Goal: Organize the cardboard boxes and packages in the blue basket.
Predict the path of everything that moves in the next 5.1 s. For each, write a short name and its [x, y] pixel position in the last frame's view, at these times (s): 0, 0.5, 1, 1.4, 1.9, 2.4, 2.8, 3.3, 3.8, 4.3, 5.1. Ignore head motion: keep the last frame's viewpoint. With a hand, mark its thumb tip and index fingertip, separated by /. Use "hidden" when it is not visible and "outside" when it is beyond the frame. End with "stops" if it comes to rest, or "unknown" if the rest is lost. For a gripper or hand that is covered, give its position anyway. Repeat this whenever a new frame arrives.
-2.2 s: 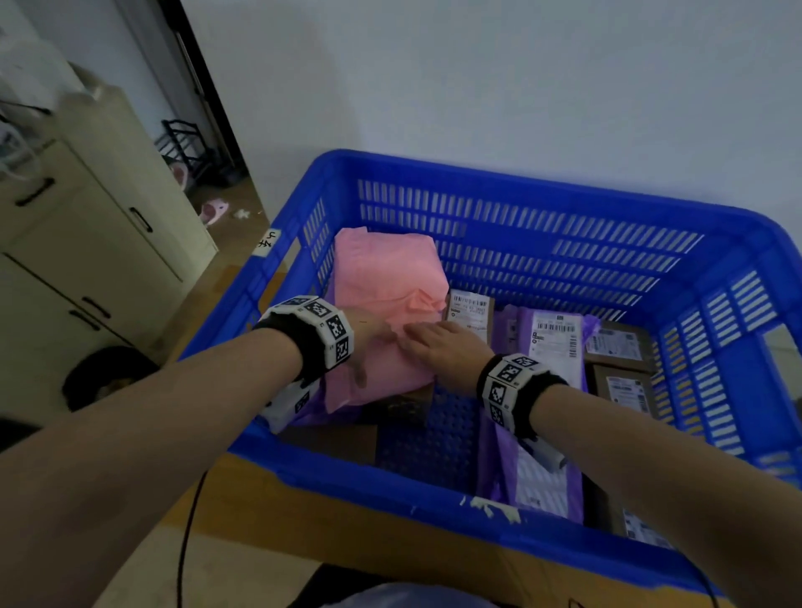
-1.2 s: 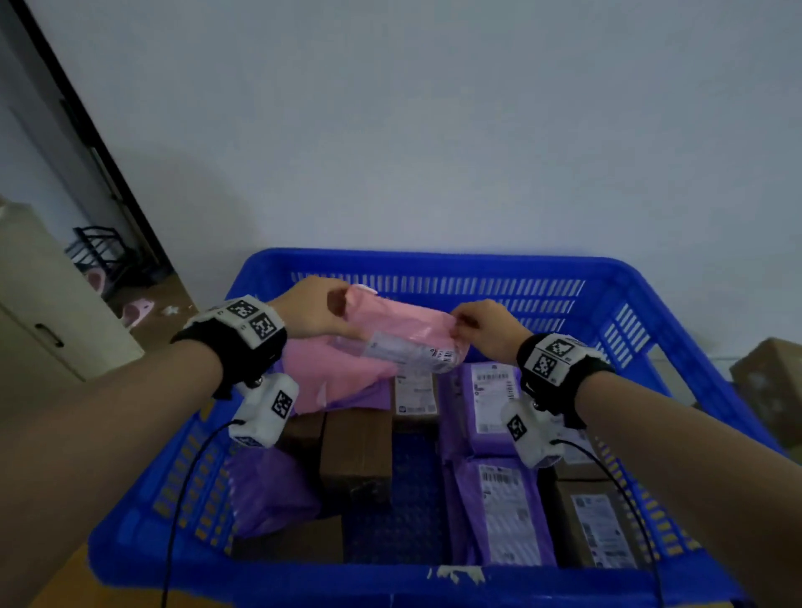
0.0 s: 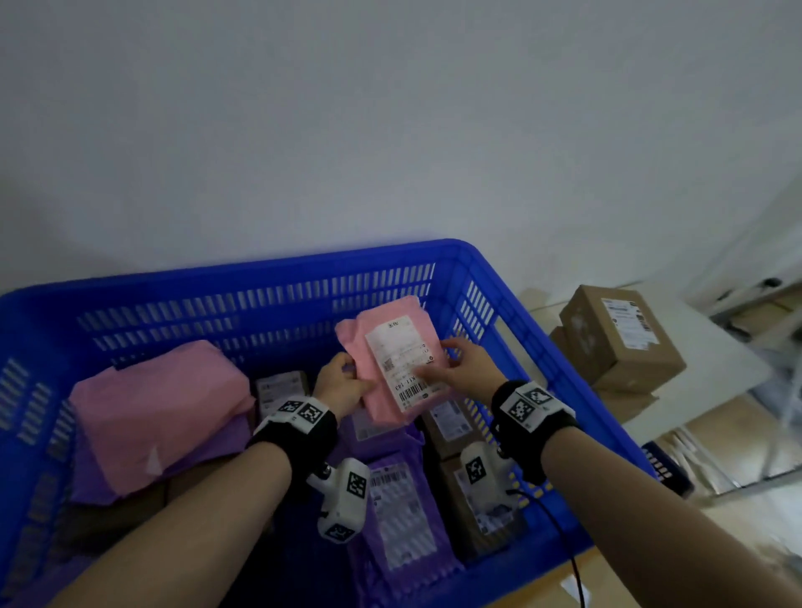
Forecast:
pink mailer bag: [395, 357] [428, 369] [426, 374] [410, 399] stops
pink mailer bag: [160, 407] [160, 407] [160, 407] [160, 407] [160, 407] [155, 402] [167, 372] [202, 367] [314, 340] [399, 393] [463, 476]
left hand: [377, 385]/[367, 366] [401, 403]/[396, 380] [423, 420]/[407, 392] [308, 386]/[311, 370] [176, 461]/[169, 403] [178, 468]/[163, 420] [129, 394]/[132, 378] [184, 321]/[158, 336] [276, 331]/[230, 297] [368, 399]/[360, 378] [433, 479]/[434, 475]
right hand: [416, 366]/[436, 347] [438, 397]/[453, 362] [439, 398]/[446, 367] [357, 368]/[358, 340] [237, 421]/[199, 387] [228, 413]/[223, 414] [211, 342]/[208, 342] [242, 338]/[238, 312] [369, 331]/[358, 313] [448, 397]/[438, 375] [461, 451]/[427, 415]

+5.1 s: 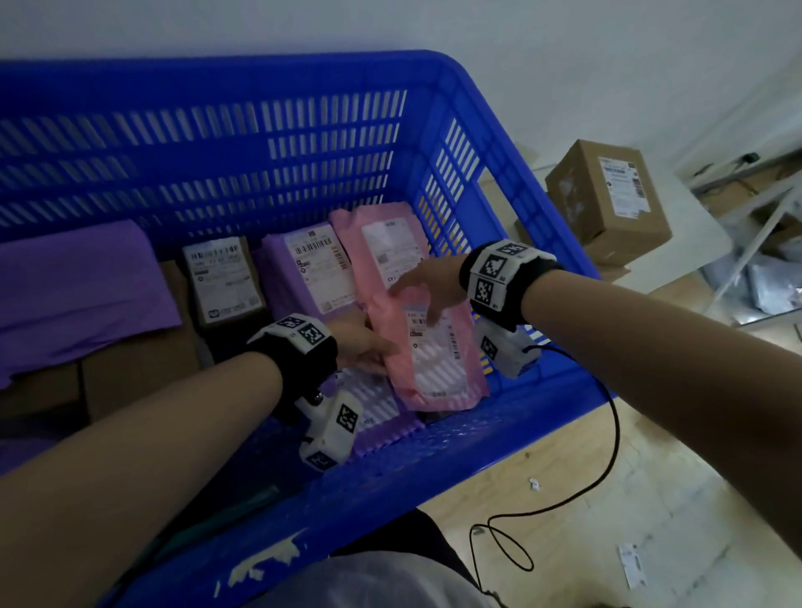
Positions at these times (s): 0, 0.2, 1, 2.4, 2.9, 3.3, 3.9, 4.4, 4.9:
pink mailer bag: [430, 351] [432, 356] [419, 375] stops
purple mailer bag: [78, 295] [78, 295] outside outside [83, 161] [219, 263] [310, 374] [328, 388] [336, 390]
left hand: [396, 353]/[398, 348] [400, 371]/[394, 374] [66, 315]/[73, 284] outside [97, 216]/[94, 195] [198, 269]/[195, 257] [282, 386]/[284, 364] [301, 405]/[307, 387] [303, 404]/[304, 397]
right hand: [428, 325]/[391, 287] [431, 328]/[399, 303] [185, 278]/[169, 254] [58, 128]/[58, 63] [198, 194]/[225, 127] [297, 257]/[300, 217] [366, 343]/[374, 337] [348, 358]/[308, 326] [367, 354]/[328, 334]

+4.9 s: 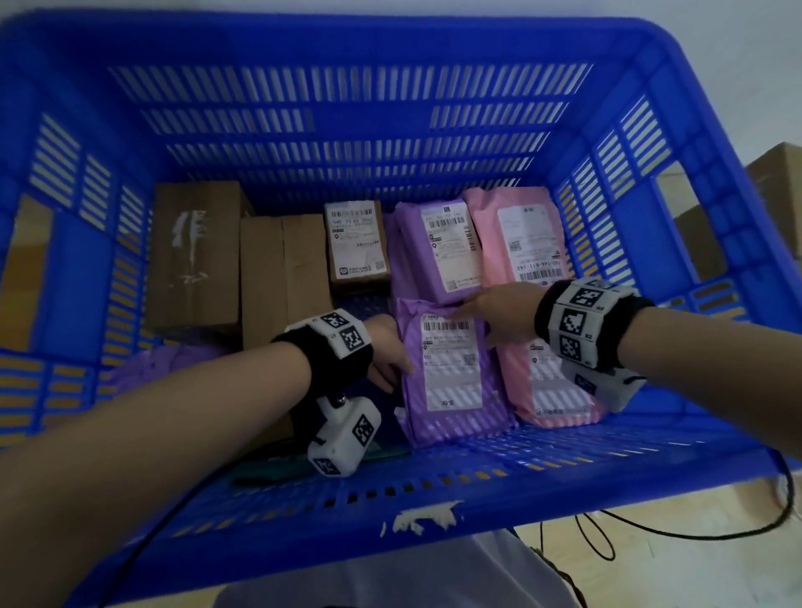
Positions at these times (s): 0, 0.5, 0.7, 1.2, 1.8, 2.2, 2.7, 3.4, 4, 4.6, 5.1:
teal mailer bag: [276, 471] [276, 471] [276, 471] [297, 444] [291, 359] [279, 201] [297, 162] [482, 203] [540, 220] [519, 228] [519, 228]
left hand: [414, 375]/[414, 369] [322, 413]/[336, 399] [283, 471]/[311, 445] [287, 453]/[287, 440] [259, 325]/[255, 315] [239, 200]/[237, 175] [209, 127]/[207, 96] [405, 183]/[401, 170] [474, 232]/[469, 216] [373, 268]/[380, 239] [211, 404]/[236, 371]
right hand: [482, 341]/[444, 313] [380, 389]/[365, 359] [362, 455]/[356, 420] [362, 404]/[358, 408] [339, 269]/[346, 279] [328, 138]/[337, 172] [360, 176]/[351, 167] [520, 212]/[522, 200] [542, 250]/[561, 201] [435, 229]/[426, 174] [305, 390]/[251, 357]

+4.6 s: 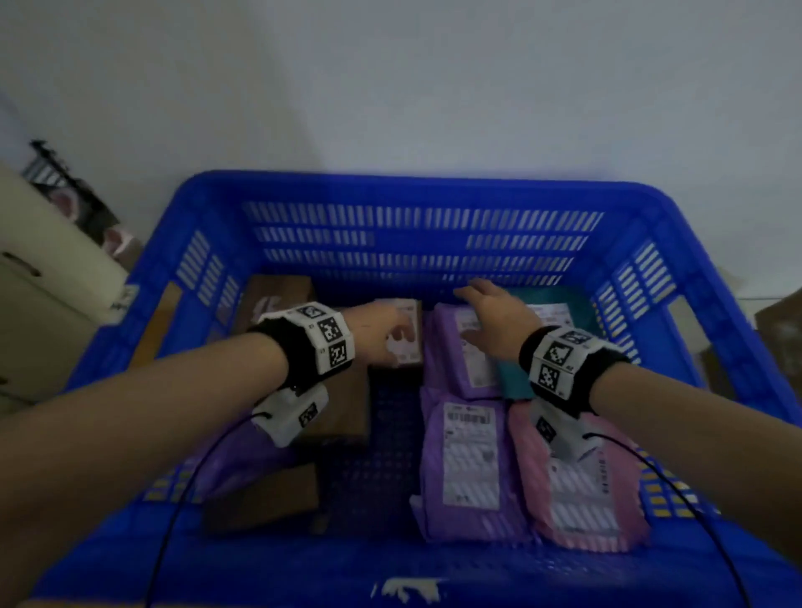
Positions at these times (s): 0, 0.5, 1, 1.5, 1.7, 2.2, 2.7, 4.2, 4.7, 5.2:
small cardboard box: [263, 499] [263, 499] [258, 505] [290, 489] [318, 471] [365, 360] [381, 330] [403, 413] [396, 418] [389, 423]
left hand: [403, 360]/[412, 336] [249, 462]/[275, 436] [226, 470]/[251, 455] [251, 477]/[278, 447] [274, 456]/[297, 436] [336, 370]/[350, 320] [337, 313]/[384, 287] [401, 412]/[398, 401] [392, 414]/[397, 425] [373, 364]/[376, 357]
right hand: [460, 332]/[456, 286] [329, 462]/[290, 425] [303, 515]/[274, 475] [315, 489]/[294, 442] [336, 433]/[324, 393] [395, 337]/[385, 307] [392, 337]/[404, 293] [407, 412]/[413, 410] [410, 427]/[416, 421] [398, 384]/[402, 385]

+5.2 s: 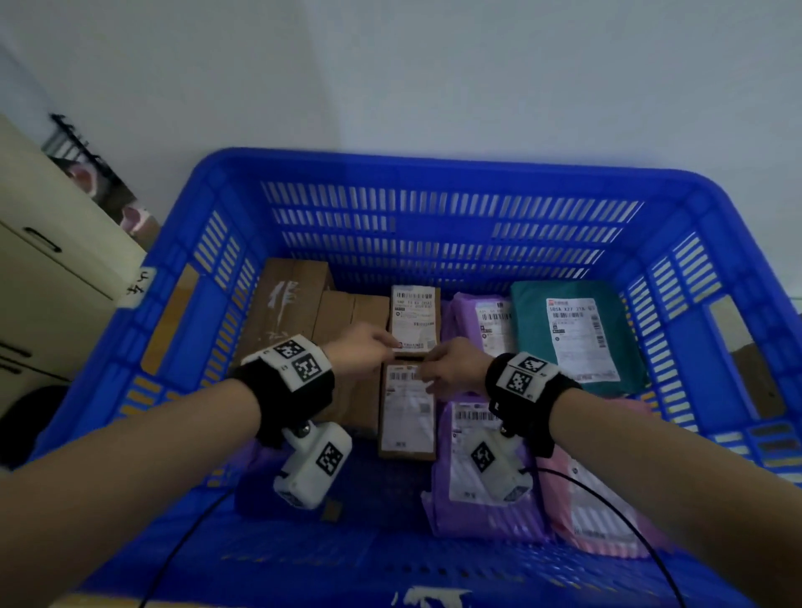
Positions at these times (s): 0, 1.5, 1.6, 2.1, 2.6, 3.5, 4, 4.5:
large cardboard box: [351, 345] [333, 346] [322, 332] [310, 265] [310, 275] [385, 394] [392, 326] [416, 314]
left hand: [393, 352]/[396, 345] [322, 326]/[301, 329] [321, 303]/[299, 312] [355, 266]/[287, 249] [295, 279]/[285, 279] [344, 360]/[346, 329] [359, 340]/[345, 327] [385, 330]/[379, 315]
right hand: [418, 374]/[421, 374] [371, 349]/[361, 337] [362, 333]/[355, 319] [375, 304]/[342, 242] [369, 271]/[399, 217] [426, 388]/[407, 341] [416, 337]/[420, 322] [443, 324]/[446, 326]

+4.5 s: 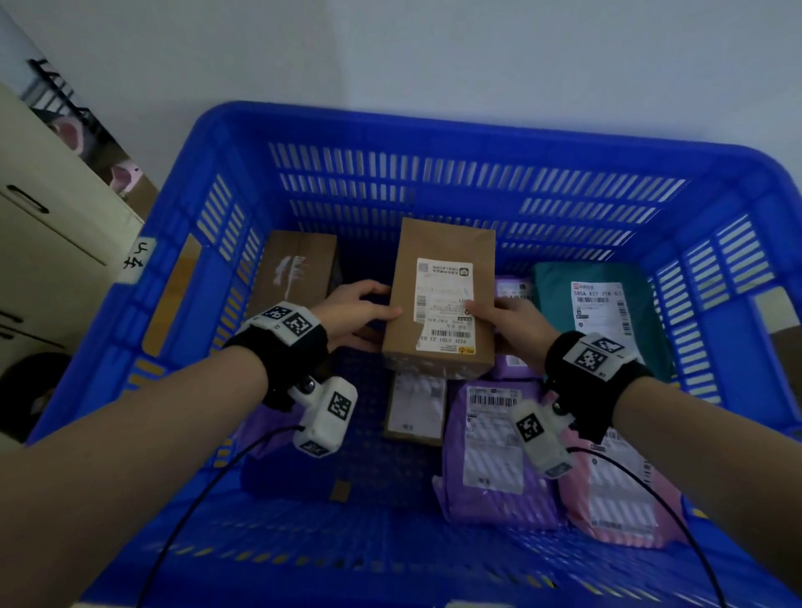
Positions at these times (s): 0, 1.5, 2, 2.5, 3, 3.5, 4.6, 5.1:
large cardboard box: [441, 297] [435, 350] stops
small purple mailer bag: [266, 429] [252, 421] [278, 411] [295, 376] [353, 266] [393, 289] [373, 462] [378, 470]
left hand: [403, 312]/[395, 295] [236, 416]/[258, 369] [256, 405]/[290, 356] [303, 331]/[288, 297] [288, 213]/[298, 223] [330, 269]/[336, 253] [322, 438]/[316, 444] [337, 444]/[327, 453]
right hand: [464, 307]/[466, 309] [245, 433]/[274, 374] [317, 400]/[310, 391] [345, 300]/[336, 281] [453, 282]/[452, 237] [486, 293]/[479, 254] [436, 453]/[444, 457] [436, 456]/[433, 429]

